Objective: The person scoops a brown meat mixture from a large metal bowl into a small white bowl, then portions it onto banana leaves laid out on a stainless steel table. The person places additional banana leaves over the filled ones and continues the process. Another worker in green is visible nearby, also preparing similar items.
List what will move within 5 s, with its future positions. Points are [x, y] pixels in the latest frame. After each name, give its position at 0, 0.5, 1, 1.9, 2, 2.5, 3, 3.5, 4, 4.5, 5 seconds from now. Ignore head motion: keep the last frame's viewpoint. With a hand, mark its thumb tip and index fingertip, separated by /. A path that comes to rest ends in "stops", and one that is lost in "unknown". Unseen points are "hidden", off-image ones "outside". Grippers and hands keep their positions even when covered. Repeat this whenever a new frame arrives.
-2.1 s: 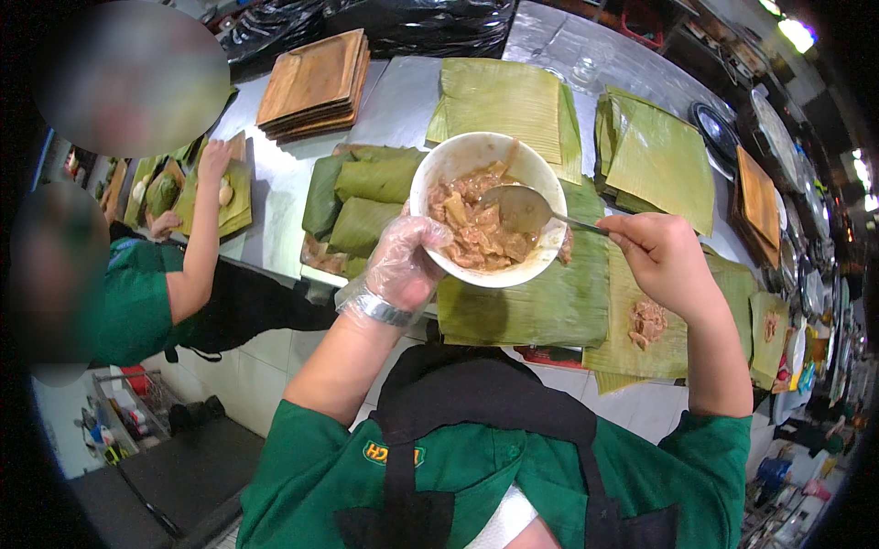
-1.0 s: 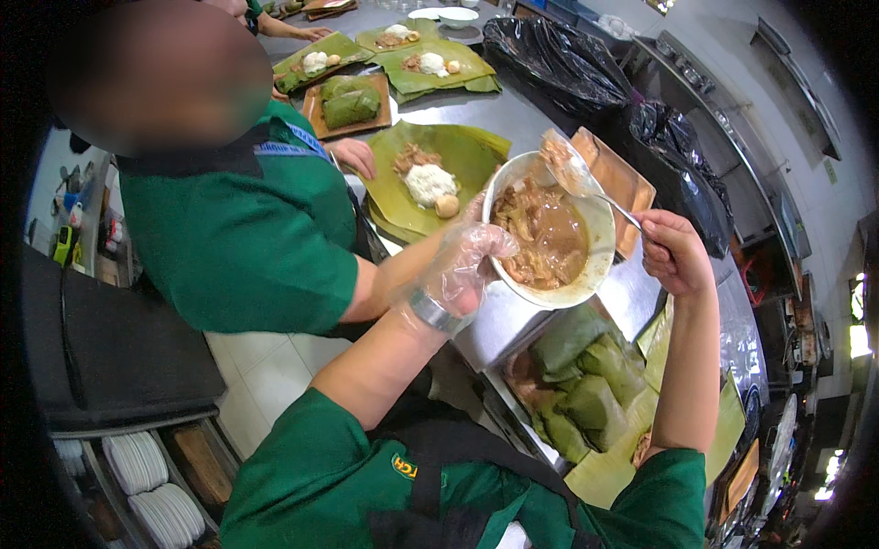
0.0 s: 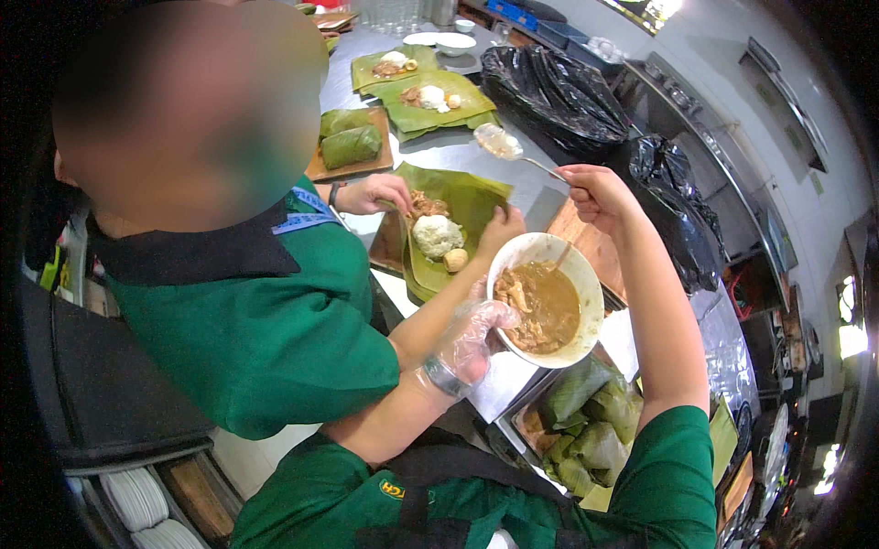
small white bowl: [545, 299] [616, 332] [685, 423] [693, 411] [692, 403] [691, 377] [702, 354] [682, 358] [686, 377] [685, 376] [685, 369]
metal serving spoon: [521, 155] [685, 323] [681, 457] [689, 433] [694, 422] [714, 392] [699, 383] [731, 385] [688, 403] [686, 407] [709, 394]
left hand: [508, 315]/[509, 277] [578, 337]/[588, 302] [683, 417]/[678, 401] [700, 392]/[689, 387] [699, 385]/[686, 380] [693, 368]/[685, 354] [703, 352]/[692, 331] [673, 353]/[672, 331] [678, 371]/[678, 354] [677, 367]/[675, 353] [677, 360]/[678, 351]
right hand: [565, 174]/[554, 172] [712, 362]/[707, 352] [689, 480]/[687, 471] [693, 453]/[688, 446] [698, 446]/[694, 440] [716, 413]/[712, 409] [693, 410]/[696, 398] [726, 416]/[727, 409] [700, 425]/[697, 418] [698, 430]/[696, 423] [718, 424]/[713, 419]

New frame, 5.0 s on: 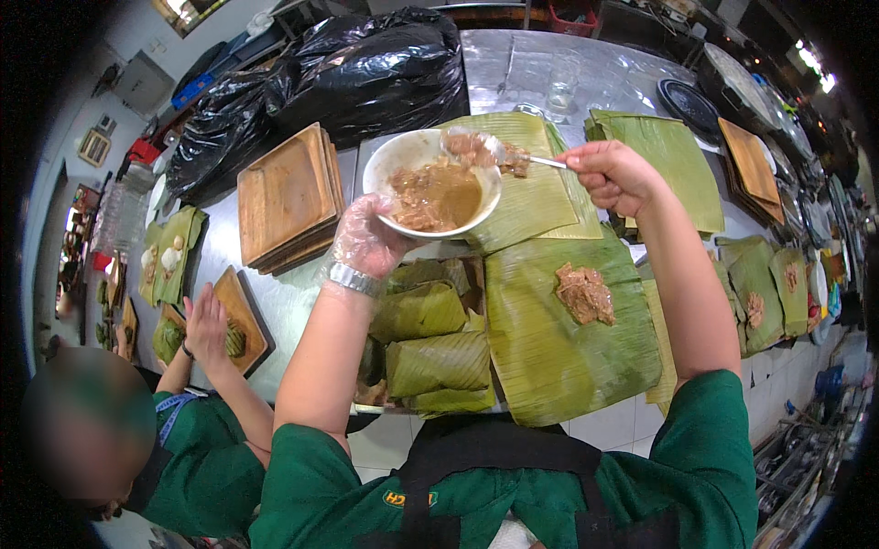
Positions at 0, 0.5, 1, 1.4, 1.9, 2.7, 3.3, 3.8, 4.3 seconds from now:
small white bowl: [431, 183] [404, 182] [399, 187] [440, 238] [622, 326] [638, 370] [635, 374] [657, 357] [656, 343]
metal serving spoon: [504, 155] [535, 139] [504, 125] [549, 274] [718, 359] [661, 375] [671, 381] [739, 355] [766, 336]
left hand: [385, 204]/[408, 179] [356, 214]/[380, 178] [351, 220]/[373, 184] [383, 303]/[403, 230] [609, 371]/[594, 316] [621, 401]/[602, 363] [611, 405]/[604, 370] [637, 380]/[630, 346] [647, 371]/[640, 332]
right hand: [570, 163]/[559, 165] [564, 166]/[555, 157] [535, 164]/[523, 157] [563, 342]/[563, 310] [718, 390]/[716, 376] [685, 387]/[677, 379] [696, 397]/[688, 390] [754, 381]/[748, 373] [774, 368]/[770, 362]

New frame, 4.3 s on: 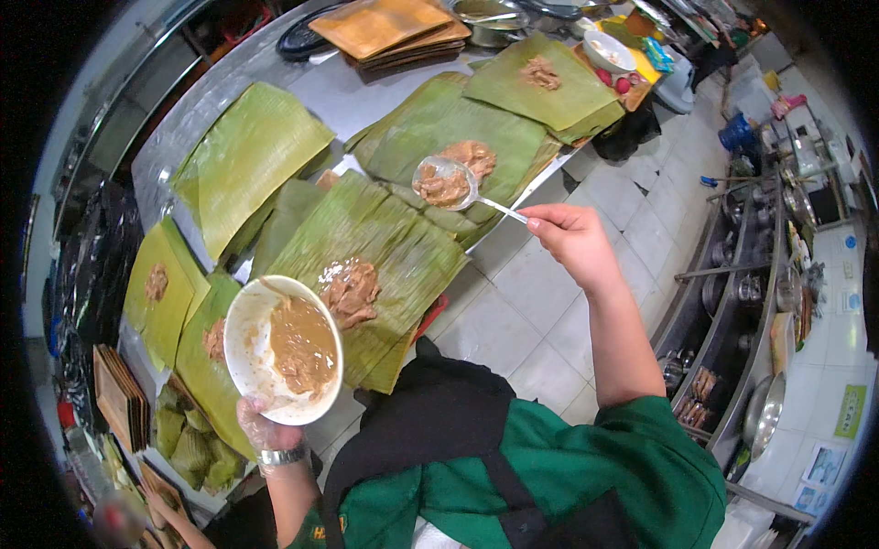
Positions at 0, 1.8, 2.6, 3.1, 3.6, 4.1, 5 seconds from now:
small white bowl: [283, 350] [291, 391] [234, 407] [208, 450] [214, 510] [245, 529] [266, 520]
metal serving spoon: [475, 196] [297, 381] [231, 401] [220, 424] [213, 480] [237, 498] [263, 495]
bunch of banana leaves: [250, 162] [250, 162] [250, 162] [272, 148] [276, 150] [265, 150] [258, 164]
left hand: [257, 400]/[265, 350] [284, 436]/[275, 401] [232, 458]/[226, 418] [210, 501]/[200, 465] outside/[218, 522] outside/[248, 540] outside/[266, 530]
right hand: [532, 225]/[524, 219] [336, 365]/[321, 363] [250, 390]/[253, 384] [307, 123]/[334, 102] [320, 126]/[336, 112] [316, 121]/[326, 108] [305, 130]/[315, 116]

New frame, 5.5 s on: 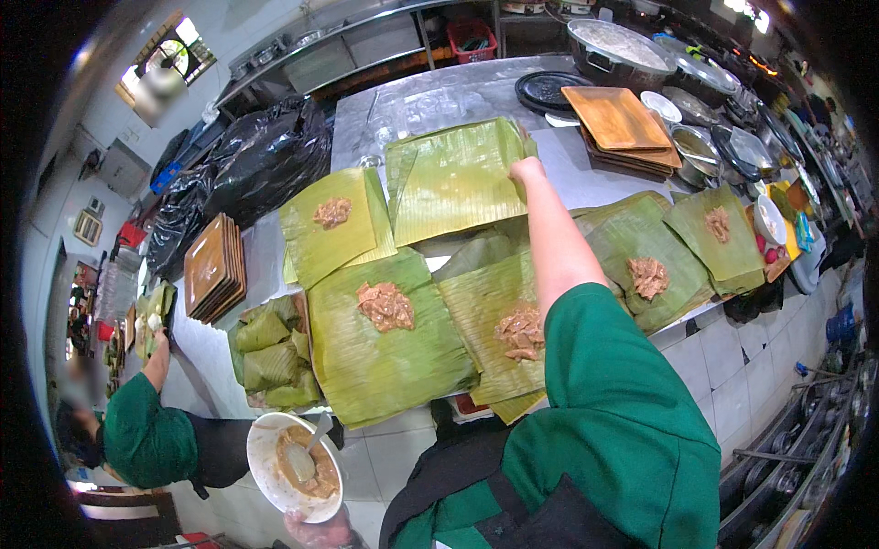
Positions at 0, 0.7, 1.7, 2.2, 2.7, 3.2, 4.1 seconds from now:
small white bowl: [294, 467] [274, 462] [237, 477] [231, 449] [219, 420] [209, 395] [201, 396]
metal serving spoon: [309, 447] [287, 440] [245, 463] [238, 437] [216, 414] [212, 398] [209, 403]
bunch of banana leaves: [457, 180] [457, 138] [224, 373] [227, 371] [215, 358] stops
left hand: [294, 512]/[286, 471] [275, 508]/[265, 470] [236, 511]/[234, 485] [229, 480]/[229, 459] [216, 447]/[215, 426] [199, 410]/[204, 398] [190, 408]/[197, 397]
right hand: [511, 171]/[519, 171] [529, 122]/[530, 122] [241, 355]/[249, 349] [232, 352]/[245, 340] [229, 401]/[232, 395] [223, 393]/[221, 388] [213, 394]/[216, 392]

